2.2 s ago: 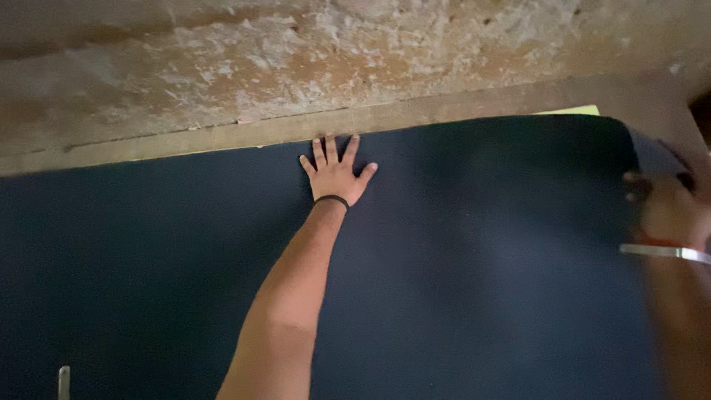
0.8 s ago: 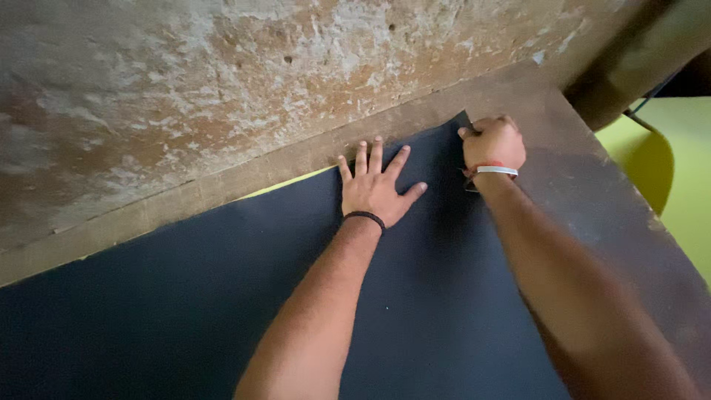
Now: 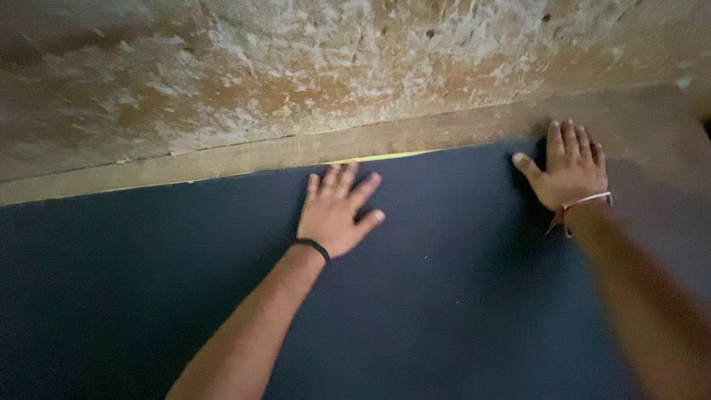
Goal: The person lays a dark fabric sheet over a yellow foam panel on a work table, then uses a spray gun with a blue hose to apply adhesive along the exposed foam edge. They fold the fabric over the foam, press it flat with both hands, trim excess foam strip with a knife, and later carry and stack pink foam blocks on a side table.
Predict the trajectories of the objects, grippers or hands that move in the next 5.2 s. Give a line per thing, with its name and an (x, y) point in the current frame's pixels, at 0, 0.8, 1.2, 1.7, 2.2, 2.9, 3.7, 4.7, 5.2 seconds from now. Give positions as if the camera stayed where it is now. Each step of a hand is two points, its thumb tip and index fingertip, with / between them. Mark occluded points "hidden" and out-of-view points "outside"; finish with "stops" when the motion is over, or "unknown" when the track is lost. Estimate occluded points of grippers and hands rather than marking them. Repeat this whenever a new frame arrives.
left hand: (384, 214)/(380, 176) (245, 203)/(223, 175) (295, 208)/(270, 171) (364, 197)/(348, 163) (465, 264)/(450, 217) outside/(532, 370) outside outside outside
right hand: (509, 157)/(550, 119) (358, 207)/(367, 162) (353, 198)/(366, 156) (510, 176)/(547, 135) (526, 163)/(578, 139) (554, 313)/(629, 292) outside outside outside

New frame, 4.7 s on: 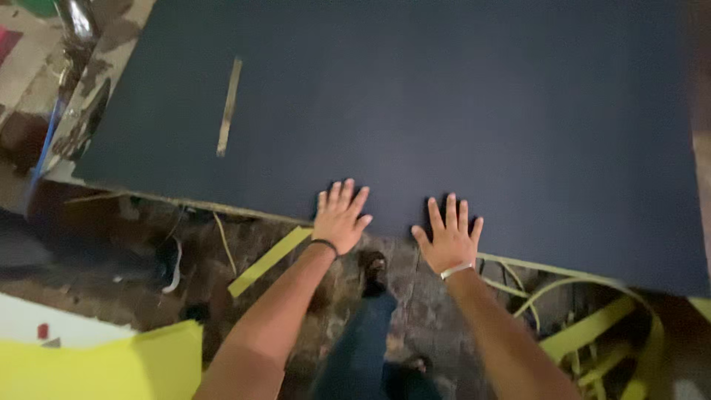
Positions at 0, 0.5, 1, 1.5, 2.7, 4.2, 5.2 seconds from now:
left hand: (375, 214)/(368, 185) (388, 116)/(391, 92) (402, 28)/(408, 9) outside (405, 146)/(405, 125) (535, 35)/(540, 14) outside
right hand: (415, 226)/(434, 196) (394, 113)/(410, 87) (407, 25)/outside outside (409, 157)/(412, 130) (539, 41)/(546, 17) (586, 2)/outside

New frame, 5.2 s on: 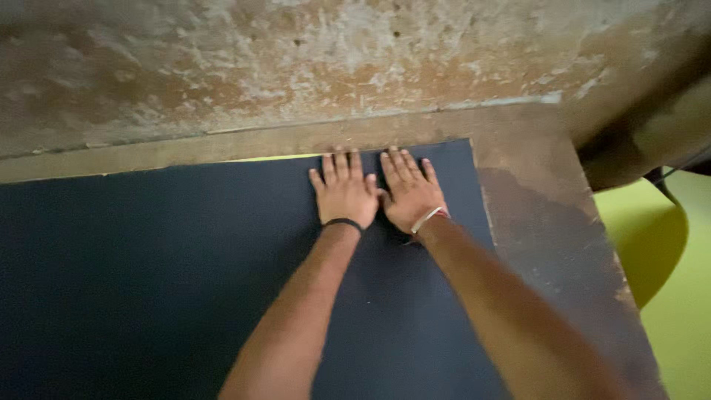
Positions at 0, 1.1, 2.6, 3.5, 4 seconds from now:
left hand: (369, 174)/(349, 146) (410, 289)/(402, 254) outside outside outside
right hand: (378, 191)/(384, 153) (423, 302)/(460, 270) outside outside outside

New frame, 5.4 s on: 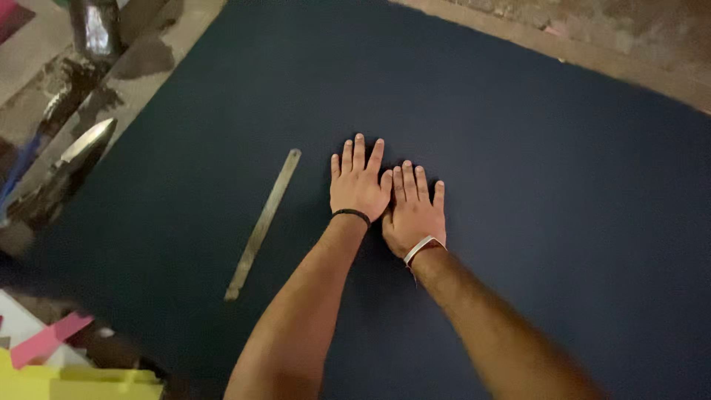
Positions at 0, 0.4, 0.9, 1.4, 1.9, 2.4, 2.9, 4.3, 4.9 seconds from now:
left hand: (390, 173)/(380, 141) (377, 122)/(372, 93) (390, 72)/(392, 45) (399, 42)/(402, 20) (390, 49)/(394, 25) (345, 117)/(353, 91) (285, 185)/(286, 153) (195, 274)/(199, 234) outside/(286, 360)
right hand: (390, 206)/(398, 170) (376, 154)/(386, 120) (381, 94)/(397, 68) (388, 67)/(408, 36) (387, 63)/(409, 36) (342, 137)/(368, 103) (305, 193)/(340, 163) (263, 328)/(308, 312) (302, 374)/(354, 362)

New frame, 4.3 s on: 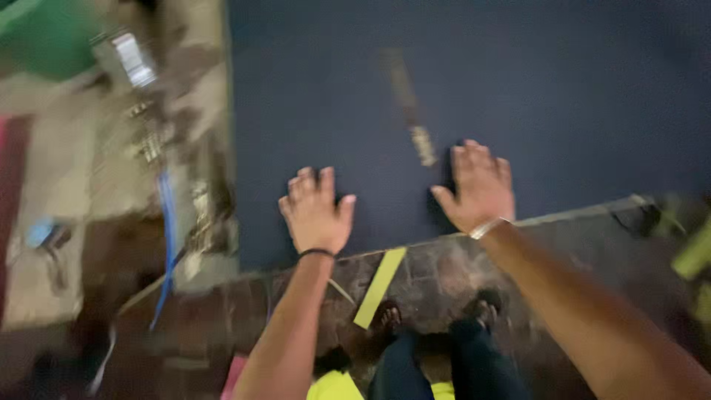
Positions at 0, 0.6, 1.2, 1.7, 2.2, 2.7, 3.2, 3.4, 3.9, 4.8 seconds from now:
left hand: (348, 197)/(323, 170) (491, 232)/(474, 187) (691, 187)/(698, 143) outside outside outside outside outside outside outside
right hand: (436, 185)/(461, 142) (497, 180)/(524, 143) (707, 142)/outside outside outside outside outside outside outside outside

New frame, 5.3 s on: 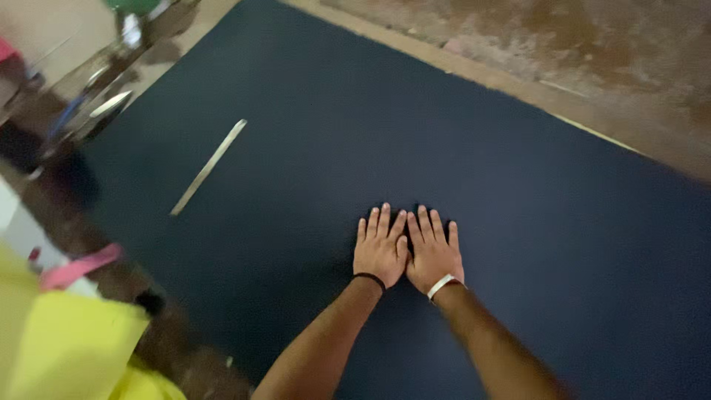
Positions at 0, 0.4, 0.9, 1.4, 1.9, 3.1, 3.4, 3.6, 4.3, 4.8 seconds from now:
long flat metal knife blade: (209, 168) (209, 168) (235, 168) (428, 206) (602, 196) (681, 208) outside outside (708, 345) (692, 323)
thin yellow foam strip: hidden hidden hidden hidden hidden (580, 153) (580, 153) (580, 153) (616, 174) (649, 214)
left hand: (404, 237)/(401, 211) (377, 326)/(377, 291) (230, 217)/(218, 197) (420, 262)/(417, 250) (530, 211)/(535, 174) (532, 182)/(538, 150) (529, 181)/(535, 150) (529, 181)/(536, 151) (564, 150)/(556, 147) (573, 236)/(568, 232)
right hand: (405, 245)/(413, 213) (389, 300)/(403, 264) (402, 305)/(433, 282) (422, 288)/(432, 279) (657, 267)/(655, 262) outside outside outside (606, 382)/(604, 378) (606, 362)/(609, 361)

